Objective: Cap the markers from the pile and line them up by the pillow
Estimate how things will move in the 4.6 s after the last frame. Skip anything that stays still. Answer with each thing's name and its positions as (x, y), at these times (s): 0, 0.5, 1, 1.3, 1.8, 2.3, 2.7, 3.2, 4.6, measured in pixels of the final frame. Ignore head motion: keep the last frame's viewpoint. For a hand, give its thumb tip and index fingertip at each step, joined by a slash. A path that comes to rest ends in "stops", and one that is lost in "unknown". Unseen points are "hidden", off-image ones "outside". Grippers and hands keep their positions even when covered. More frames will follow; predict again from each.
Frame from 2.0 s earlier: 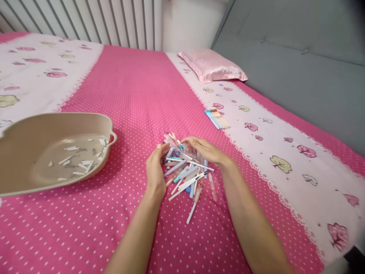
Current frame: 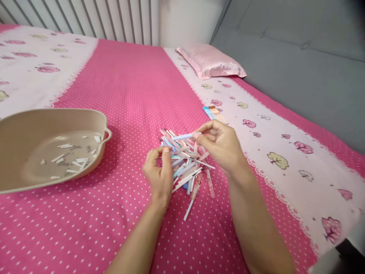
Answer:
pale lavender pen barrel: (185, 137) (166, 147) (152, 144) (153, 145) (154, 145) (183, 156) (185, 156) (185, 156) (152, 146)
thin white pen refill: hidden (176, 188) (176, 188) (174, 183) (193, 129) (224, 116) (217, 119) (216, 119) (147, 134)
left hand: (165, 148)/(171, 150) (168, 144)/(167, 149) (157, 144)/(155, 148) (158, 145)/(155, 147) (157, 145)/(154, 147) (187, 158)/(186, 154) (188, 158)/(187, 155) (188, 158)/(187, 155) (156, 145)/(153, 147)
right hand: (194, 134)/(199, 133) (176, 160)/(179, 155) (188, 187)/(179, 185) (187, 177)/(181, 184) (185, 139)/(184, 136) (221, 119)/(259, 78) (215, 122)/(251, 74) (214, 123)/(242, 79) (185, 155)/(178, 157)

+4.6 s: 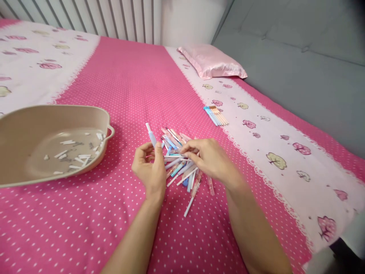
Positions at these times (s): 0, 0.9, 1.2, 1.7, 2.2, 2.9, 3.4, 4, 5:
pale lavender pen barrel: (155, 143) (158, 144) (157, 143) (177, 149) (186, 155) stops
thin white pen refill: (150, 132) (154, 132) (153, 131) (180, 136) (192, 143) hidden hidden hidden hidden
turquoise pen top sleeve: (177, 169) (179, 174) (180, 161) (208, 122) (211, 119) (199, 126) (196, 128) stops
left hand: (159, 143)/(155, 144) (161, 143)/(158, 145) (162, 143)/(158, 145) (181, 150)/(177, 149) (189, 155)/(187, 153) stops
right hand: (187, 153)/(180, 155) (189, 169)/(179, 173) (185, 161)/(179, 162) (203, 125)/(206, 119) (206, 122)/(209, 117) (195, 131)/(197, 125) (192, 134)/(194, 129) (190, 139)/(190, 129) (187, 138)/(191, 129)

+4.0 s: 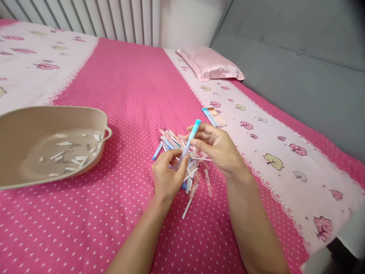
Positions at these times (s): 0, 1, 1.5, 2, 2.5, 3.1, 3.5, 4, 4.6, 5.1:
pale lavender pen barrel: (184, 154) (185, 154) (189, 154) (190, 155) (188, 154) (189, 155) (189, 155) (190, 156) (189, 158) (187, 165)
turquoise pen top sleeve: (194, 131) (194, 130) (192, 130) (194, 131) (190, 130) (191, 132) (191, 132) (189, 132) (186, 135) (186, 137)
left hand: (187, 156)/(184, 154) (187, 156)/(185, 154) (190, 157)/(195, 156) (195, 159)/(194, 159) (192, 157)/(193, 156) (194, 158)/(194, 158) (195, 159)/(195, 160) (194, 159)/(197, 159) (199, 162)/(188, 166) (191, 156)/(197, 160)
right hand: (188, 141)/(188, 130) (184, 140)/(188, 131) (190, 139)/(184, 127) (186, 145)/(188, 130) (193, 134)/(187, 127) (187, 146)/(187, 133) (188, 142)/(186, 132) (189, 146)/(184, 134) (186, 149)/(183, 135) (186, 152)/(183, 138)

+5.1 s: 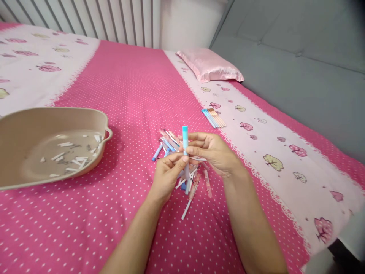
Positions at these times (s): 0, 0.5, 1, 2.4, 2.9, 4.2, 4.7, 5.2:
pale lavender pen barrel: (186, 165) (177, 162) (168, 161) (170, 162) (170, 162) (177, 159) (183, 160) (183, 160)
turquoise pen top sleeve: (185, 138) (173, 135) (161, 133) (164, 133) (164, 133) (180, 137) (195, 145) (195, 144)
small blue end cap: hidden (182, 186) (182, 186) (182, 186) (181, 184) (204, 133) (212, 127) (204, 129)
left hand: (190, 156)/(197, 160) (181, 151)/(180, 152) (172, 147)/(170, 147) (175, 148)/(172, 148) (174, 147)/(171, 147) (186, 154)/(181, 151) (191, 159)/(189, 153) (191, 159)/(191, 155)
right hand: (185, 152)/(182, 139) (182, 149)/(179, 137) (192, 185)/(181, 188) (184, 180)/(178, 185) (185, 176)/(180, 183) (202, 132)/(201, 125) (213, 124)/(208, 120) (205, 127)/(203, 123)

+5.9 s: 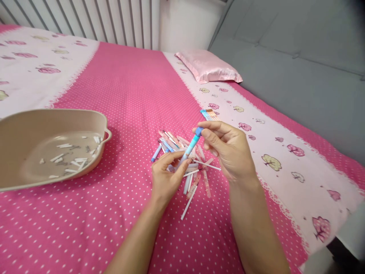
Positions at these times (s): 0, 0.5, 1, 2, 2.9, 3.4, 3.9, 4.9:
pale lavender pen barrel: (182, 160) (183, 160) (183, 160) (184, 160) (185, 160) (184, 159) (166, 152) (167, 147)
turquoise pen top sleeve: (193, 143) (192, 143) (192, 142) (191, 142) (192, 141) (189, 140) (154, 133) (150, 129)
small blue end cap: (198, 132) (197, 132) (197, 132) (196, 131) (195, 131) (191, 129) (149, 123) (142, 120)
left hand: (190, 160)/(189, 154) (190, 159)/(189, 153) (190, 158)/(189, 154) (191, 159)/(189, 155) (193, 160)/(191, 155) (192, 159)/(189, 155) (172, 150)/(165, 148) (173, 149)/(162, 144)
right hand: (200, 130)/(198, 125) (195, 135)/(193, 122) (195, 133)/(193, 127) (197, 132)/(190, 126) (198, 129)/(193, 129) (197, 128)/(192, 124) (175, 171)/(173, 169) (174, 158)/(174, 161)

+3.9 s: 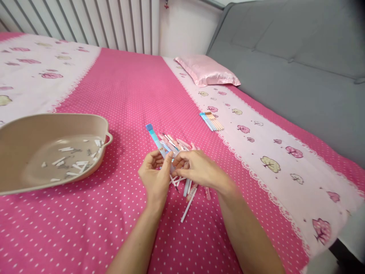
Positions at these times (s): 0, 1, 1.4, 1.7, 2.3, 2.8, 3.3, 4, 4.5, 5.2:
pale lavender pen barrel: (166, 155) (167, 149) (185, 138) (198, 136) (207, 132) (209, 129) (208, 127) stops
turquoise pen top sleeve: (154, 136) (150, 132) (175, 119) (192, 120) (200, 123) (201, 120) stops
small blue end cap: (149, 127) (143, 124) (171, 109) (189, 110) (196, 117) (198, 115) stops
left hand: (172, 153)/(165, 151) (173, 151)/(162, 147) (176, 153)/(171, 153) (175, 155)/(172, 154) (175, 156)/(172, 156) (177, 156)/(174, 157) (177, 156)/(173, 158) (177, 156)/(174, 158) (177, 157)/(174, 158) (174, 157)/(171, 157)
right hand: (175, 173)/(173, 171) (174, 161)/(174, 163) (189, 148)/(189, 149) (200, 142)/(200, 144) (210, 136)/(209, 139) (210, 131)/(213, 135) (209, 129)/(211, 132) (210, 130)/(213, 133) (210, 130)/(213, 133) (210, 130)/(214, 130)

